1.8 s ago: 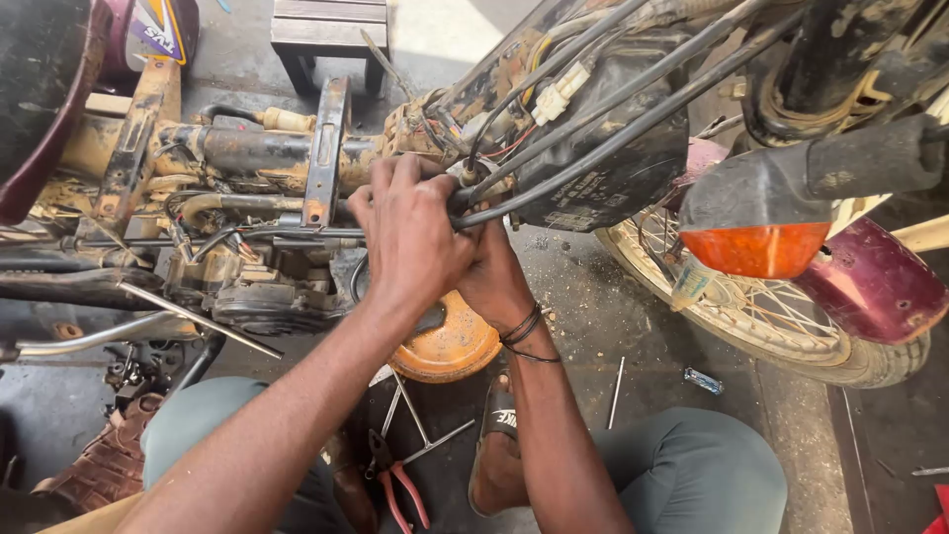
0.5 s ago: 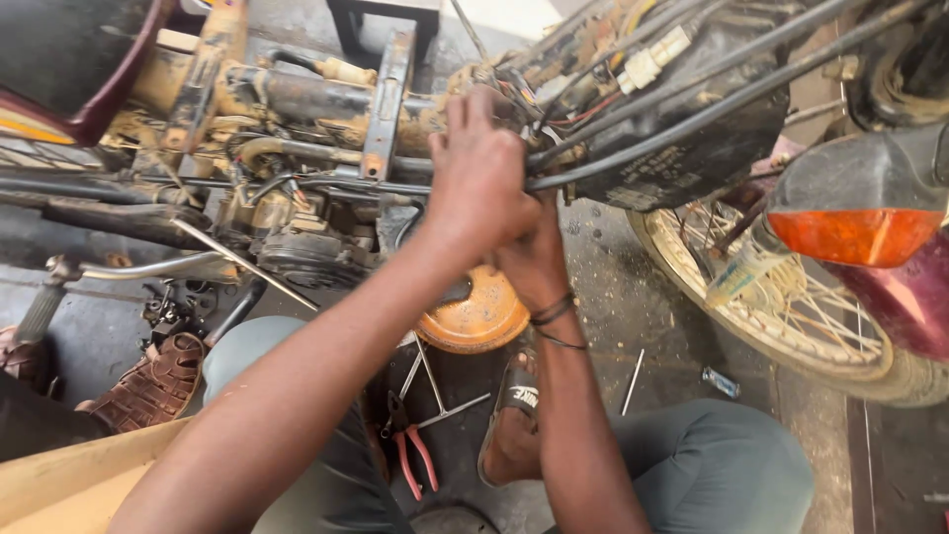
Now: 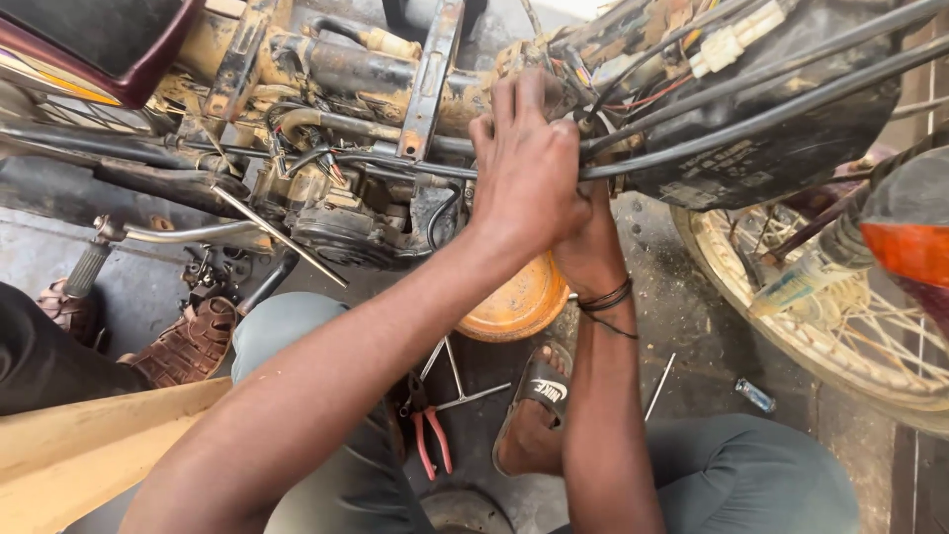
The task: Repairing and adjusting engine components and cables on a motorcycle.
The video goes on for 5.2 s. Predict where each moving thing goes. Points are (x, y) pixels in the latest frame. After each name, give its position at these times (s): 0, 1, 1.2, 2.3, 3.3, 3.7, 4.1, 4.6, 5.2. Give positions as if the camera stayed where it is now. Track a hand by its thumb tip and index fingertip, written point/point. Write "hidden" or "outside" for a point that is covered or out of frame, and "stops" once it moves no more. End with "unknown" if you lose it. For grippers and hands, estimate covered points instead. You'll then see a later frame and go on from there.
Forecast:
long dark grey control cable: (615, 168) (615, 168) (615, 168) (632, 158) (614, 166) (609, 151) (619, 161) (615, 165) (617, 151)
right hand: (524, 205)/(561, 147) (532, 245)/(530, 243) (560, 228)/(568, 207) (551, 186)/(561, 160) (542, 168)/(575, 145) (553, 149)/(589, 152) (562, 145)/(576, 161) (560, 147)/(586, 132) (560, 140)/(579, 142)

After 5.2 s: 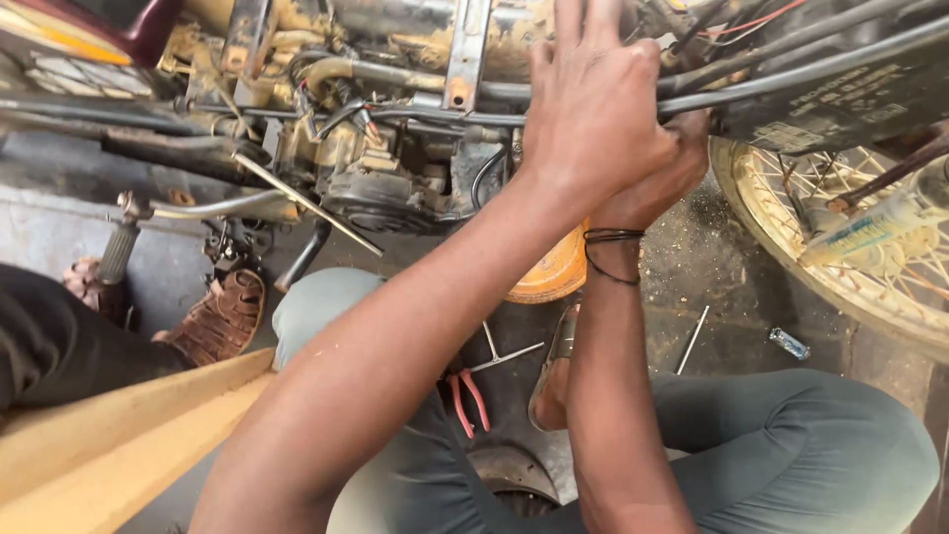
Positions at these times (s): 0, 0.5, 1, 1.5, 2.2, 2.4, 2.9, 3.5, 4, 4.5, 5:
long dark grey control cable: (697, 99) (700, 119) (692, 104) (654, 86) (681, 81) (689, 88) stops
left hand: (677, 111)/(638, 76) (687, 120)/(646, 74) (681, 120)/(634, 73) (620, 129)/(629, 72) (708, 59)/(722, 24) (711, 48)/(732, 16) outside (765, 10)/outside (833, 4)/outside (782, 27)/(763, 15) (720, 47)/(708, 31)
right hand: (619, 87)/(640, 90) (615, 95)/(649, 103) (602, 125)/(643, 106) (632, 207)/(651, 183) (637, 206)/(649, 183) (630, 209)/(640, 183) (614, 211)/(623, 186) (615, 214)/(617, 193) (680, 222)/(687, 195) (747, 238)/(757, 207) (740, 246)/(749, 215)

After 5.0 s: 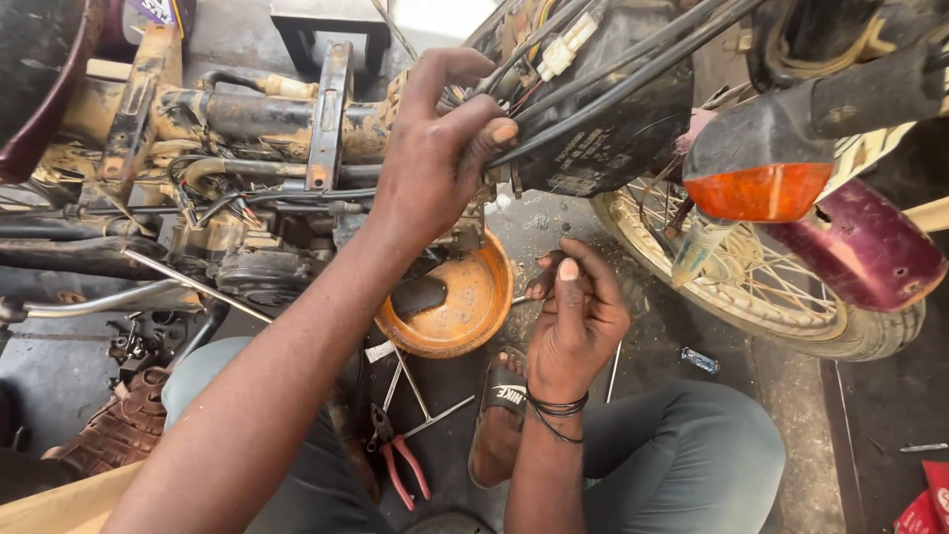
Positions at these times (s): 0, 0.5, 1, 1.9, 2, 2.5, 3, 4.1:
left hand: (507, 132)/(497, 122) (515, 145)/(514, 114) (477, 145)/(480, 127) (438, 127)/(430, 123) (440, 130)/(428, 124) (469, 153)/(463, 144) (463, 176)/(471, 158) (456, 172)/(444, 156)
right hand: (568, 270)/(571, 246) (569, 269)/(570, 245) (563, 269)/(561, 245) (534, 265)/(541, 265) (530, 264)/(543, 270) (524, 266)/(526, 259) (497, 264)/(503, 249) (520, 263)/(519, 250)

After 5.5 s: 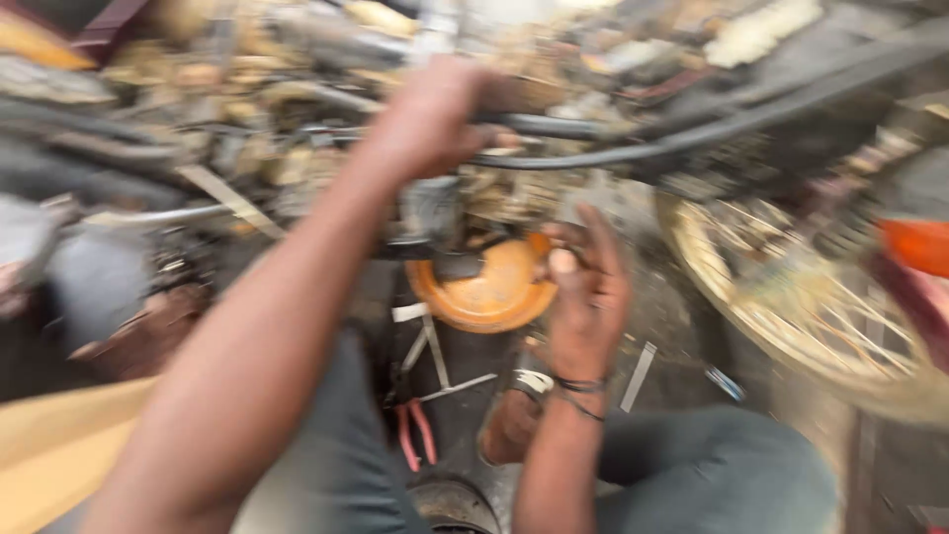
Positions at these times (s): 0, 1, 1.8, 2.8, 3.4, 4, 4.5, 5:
long dark grey control cable: (623, 154) (623, 154) (623, 154) (607, 145) (602, 148) (619, 143) (625, 142) (615, 142)
left hand: (505, 142)/(507, 106) (271, 93)/(281, 91) (378, 126)/(378, 111) (363, 152)/(371, 132) (360, 141)/(376, 121) (371, 145)/(378, 122) (376, 146)/(377, 124) (366, 159)/(376, 130)
right hand: (557, 257)/(577, 209) (576, 253)/(578, 216) (566, 251)/(567, 217) (501, 139)/(485, 132) (499, 146)/(487, 144) (498, 144)/(488, 156) (499, 145)/(489, 157) (496, 144)/(485, 169)

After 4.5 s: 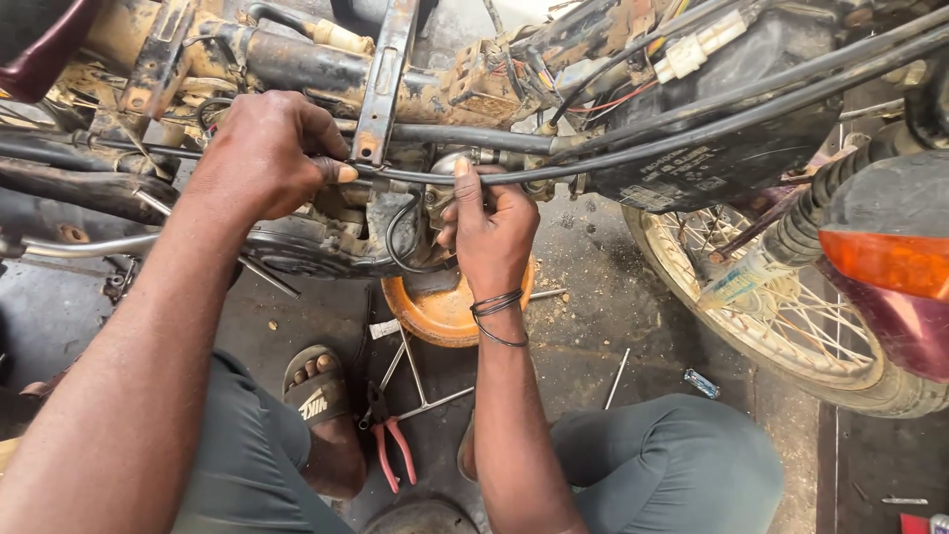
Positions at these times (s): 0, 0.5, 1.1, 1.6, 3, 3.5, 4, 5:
long dark grey control cable: (581, 168) (577, 166) (578, 173) (555, 192) (553, 190) (555, 194) (555, 196) (564, 199)
left hand: (339, 173)/(339, 151) (331, 186)/(339, 156) (330, 168)/(335, 141) (279, 101)/(281, 86) (256, 163)/(295, 140) (229, 145)/(246, 118) (261, 156)/(275, 147) (281, 143)/(310, 142)
right hand: (462, 169)/(453, 180) (459, 168)/(450, 192) (456, 172)/(449, 197) (448, 185)/(444, 208) (453, 177)/(445, 204) (443, 190)/(438, 208) (450, 187)/(443, 203) (401, 181)/(396, 157)

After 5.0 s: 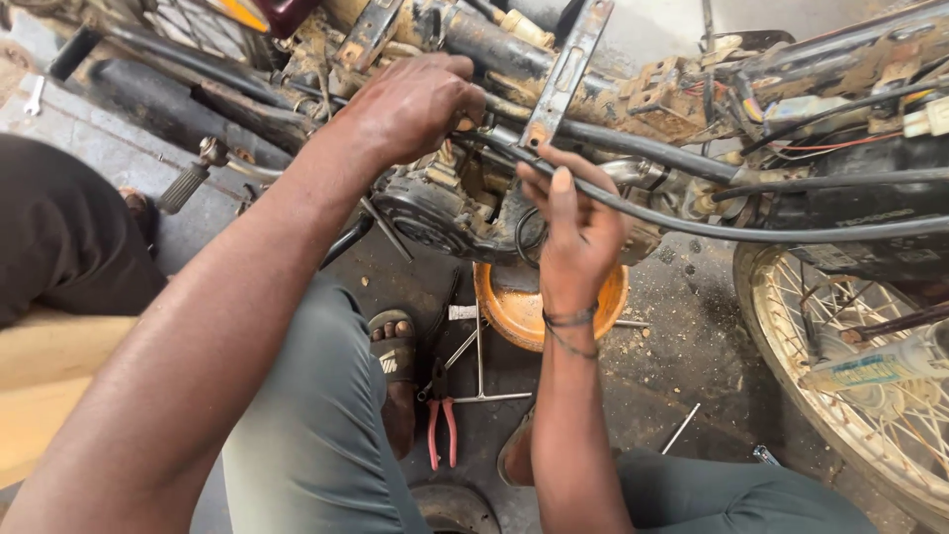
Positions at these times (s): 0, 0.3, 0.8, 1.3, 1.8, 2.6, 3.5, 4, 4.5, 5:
long dark grey control cable: (727, 233) (723, 178) (729, 265) (730, 270) (725, 275) (726, 261) (723, 257) (720, 255) stops
left hand: (451, 119)/(475, 124) (456, 130)/(472, 122) (468, 120)/(473, 124) (460, 128)/(472, 129) (446, 126)/(471, 124) (451, 116)/(465, 119) (453, 118)/(468, 116) (453, 124)/(462, 116) stops
right hand: (569, 177)/(567, 155) (539, 157)/(524, 147) (555, 207)/(535, 207) (556, 212)/(544, 202) (538, 215)/(541, 201) (540, 209)/(537, 195) (542, 206)/(538, 195) (547, 205)/(542, 195) stops

